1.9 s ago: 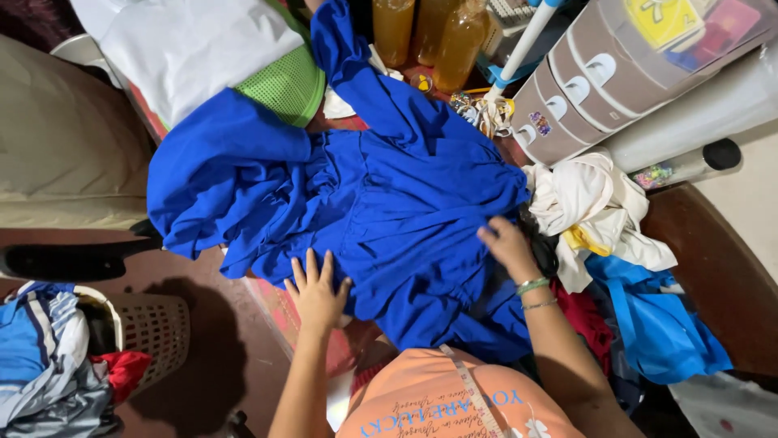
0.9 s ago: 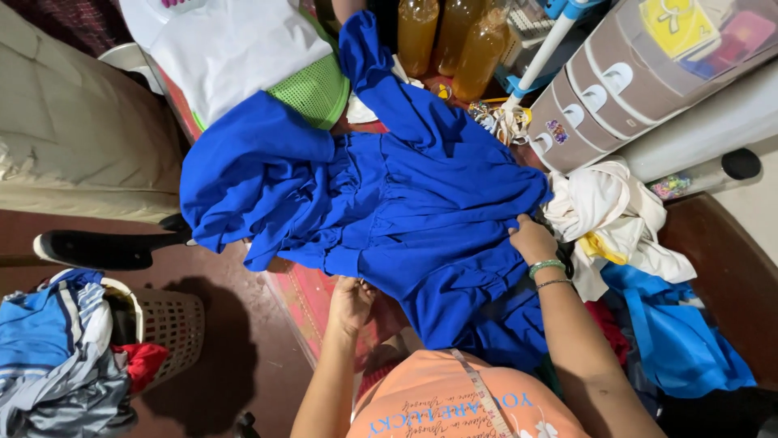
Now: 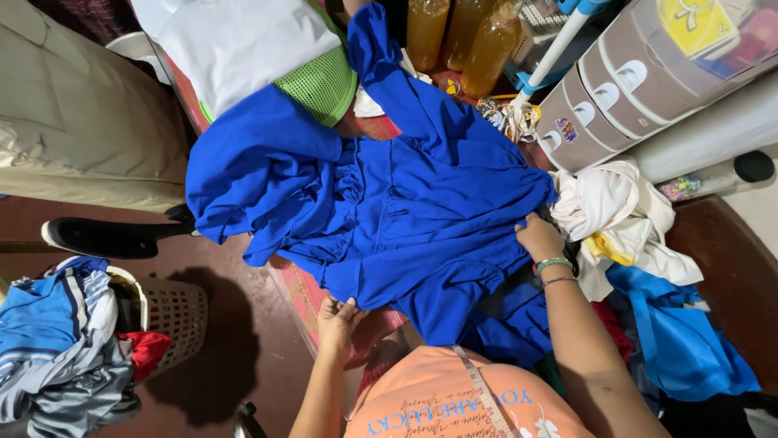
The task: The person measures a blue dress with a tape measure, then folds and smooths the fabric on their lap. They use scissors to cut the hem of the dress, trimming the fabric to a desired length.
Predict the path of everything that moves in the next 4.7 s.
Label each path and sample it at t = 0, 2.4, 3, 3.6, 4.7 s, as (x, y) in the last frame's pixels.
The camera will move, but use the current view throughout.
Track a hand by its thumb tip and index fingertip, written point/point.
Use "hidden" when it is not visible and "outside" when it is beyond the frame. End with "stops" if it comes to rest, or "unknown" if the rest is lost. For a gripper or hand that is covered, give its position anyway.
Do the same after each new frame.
blue long-sleeved dress: (389, 207) (381, 180) (369, 185) (366, 180) (367, 202)
left hand: (352, 296)/(345, 297) (326, 226)/(328, 223) (319, 207)/(323, 212) (313, 209)/(320, 209) (307, 254)/(308, 244)
right hand: (516, 226)/(528, 220) outside (375, 253)/(377, 243) (390, 227)/(389, 226) (331, 293)/(331, 280)

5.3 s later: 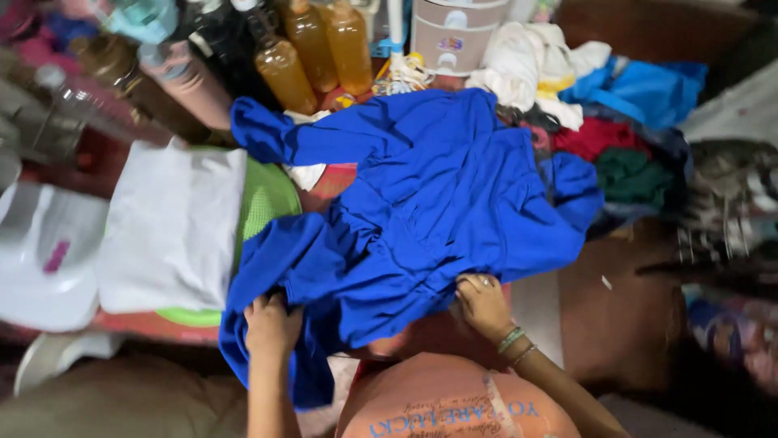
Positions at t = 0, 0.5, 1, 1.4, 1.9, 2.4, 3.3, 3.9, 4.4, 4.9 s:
blue long-sleeved dress: (401, 225) (409, 223) (422, 230) (425, 238) (425, 238) (429, 240) (424, 239) stops
left hand: (306, 310)/(285, 298) (329, 179)/(331, 178) (364, 178)/(363, 180) (351, 182)/(350, 183) (358, 194)/(357, 193) (364, 212)/(356, 199) (369, 227)/(351, 190) (339, 212)/(338, 185) stops
right hand: (453, 292)/(455, 289) (479, 303)/(474, 299) (507, 282)/(500, 292) (520, 279)/(515, 291) (494, 308)/(485, 301) (499, 287)/(495, 282) stops

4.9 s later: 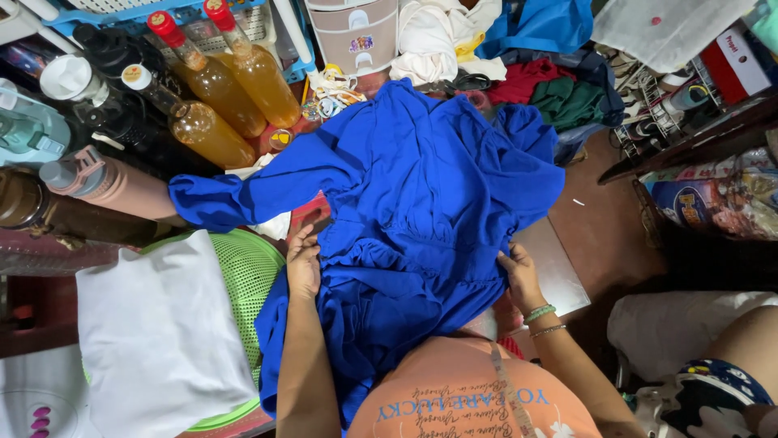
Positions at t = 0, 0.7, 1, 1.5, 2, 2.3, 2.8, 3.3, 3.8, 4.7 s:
blue long-sleeved dress: (411, 236) (397, 233) (397, 237) (386, 229) (384, 227) (384, 228) (384, 227) (396, 234) (408, 238) (413, 246)
left hand: (321, 248)/(311, 222) (426, 257)/(415, 248) (475, 302)/(460, 251) (408, 247)/(409, 234) (404, 248)/(409, 236) (405, 247)/(409, 238) (408, 245)/(411, 239) (450, 301)/(455, 285) (352, 226)/(336, 228) (375, 230)/(362, 220)
right hand: (496, 249)/(497, 247) (489, 248)/(497, 235) (479, 243)/(485, 228) (458, 220)/(458, 194) (464, 217)/(463, 198) (465, 219)/(464, 200) (466, 221)/(465, 200) (486, 233)/(504, 204) (490, 241)/(494, 227) (498, 269)/(504, 260)

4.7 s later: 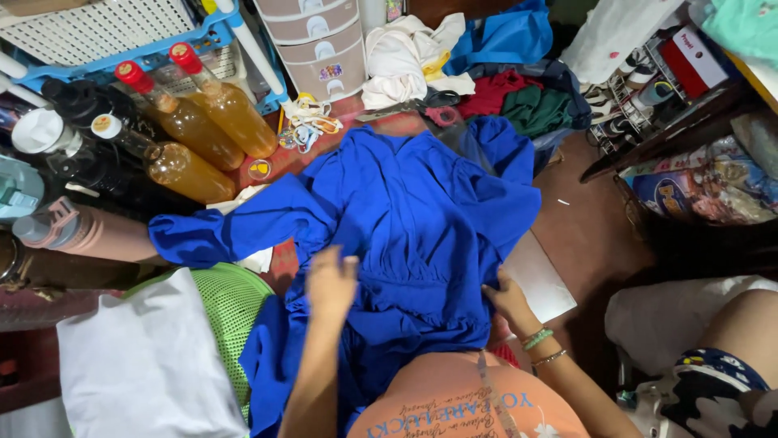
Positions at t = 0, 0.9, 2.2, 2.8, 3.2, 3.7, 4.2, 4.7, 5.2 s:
blue long-sleeved dress: (391, 270) (355, 251) (328, 248) (331, 232) (360, 218) (361, 220) (366, 226) (371, 228) (379, 234)
left hand: (352, 257)/(339, 248) (376, 261)/(361, 239) (375, 251)/(339, 260) (410, 179)/(410, 155) (398, 145)/(389, 129) (429, 240)/(416, 209) (407, 242)/(403, 240) (424, 246)/(427, 232) (447, 251)/(431, 230)
right hand: (478, 285)/(484, 275) (503, 215)/(504, 192) (548, 233)/(553, 231) (586, 241)/(579, 242) (707, 232)/(693, 232) (729, 211)/(730, 205) (676, 243)/(681, 217) (697, 241)/(691, 232) outside

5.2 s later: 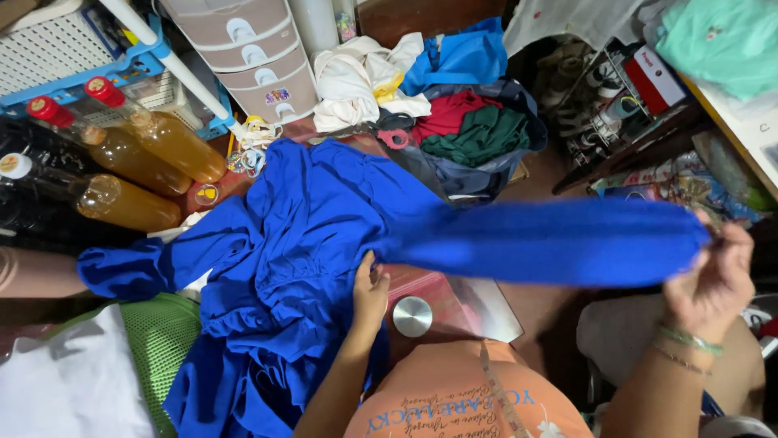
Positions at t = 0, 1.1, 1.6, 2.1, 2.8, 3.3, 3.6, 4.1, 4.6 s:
blue long-sleeved dress: (300, 268) (296, 263) (296, 267) (282, 268) (270, 267) (277, 268) (274, 268) (285, 264) (296, 265)
left hand: (387, 277)/(371, 255) (377, 263)/(382, 253) (391, 297)/(380, 292) (369, 242)/(339, 220) (320, 238)/(296, 229) (435, 266)/(436, 260) (439, 265)/(440, 260) (366, 279)/(345, 242) (421, 291)/(431, 287)
right hand: (729, 247)/(733, 234) (616, 248)/(619, 246) (629, 254)/(625, 244) (614, 263)/(610, 242) (543, 244)/(510, 214) (486, 263)/(459, 242) (446, 299)/(445, 266) (633, 237)/(643, 221) (653, 242)/(655, 225)

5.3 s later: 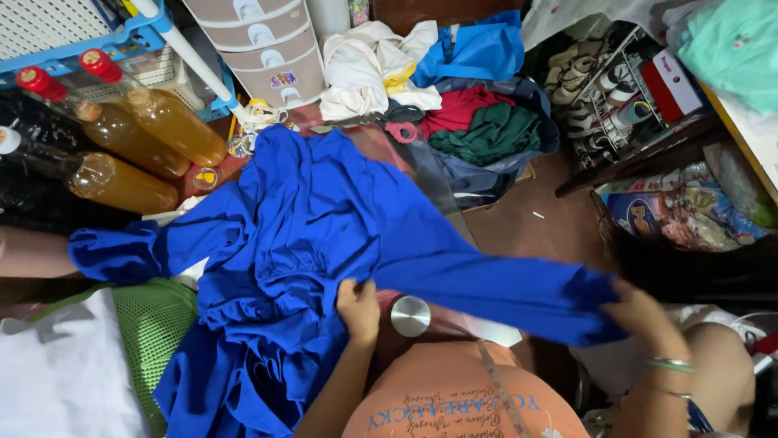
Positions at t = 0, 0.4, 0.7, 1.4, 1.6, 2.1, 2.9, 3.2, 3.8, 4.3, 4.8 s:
blue long-sleeved dress: (299, 258) (293, 258) (294, 251) (273, 273) (269, 277) (282, 282) (277, 277) (280, 271) (284, 268) stops
left hand: (368, 282)/(363, 281) (361, 277)/(352, 284) (358, 282)/(356, 287) (330, 281)/(331, 284) (333, 280)/(328, 282) (351, 288)/(345, 291) (318, 276)/(323, 281) (336, 269)/(340, 274) (359, 247)/(321, 267) stops
right hand: (607, 311)/(605, 290) (495, 319)/(492, 312) (417, 349)/(410, 339) (422, 327)/(409, 330) (444, 297)/(432, 299) (358, 149)/(363, 152) (365, 150)/(358, 146) (342, 200)/(328, 203) (340, 176)/(317, 175) (338, 168)/(320, 169) (339, 167)/(322, 166)

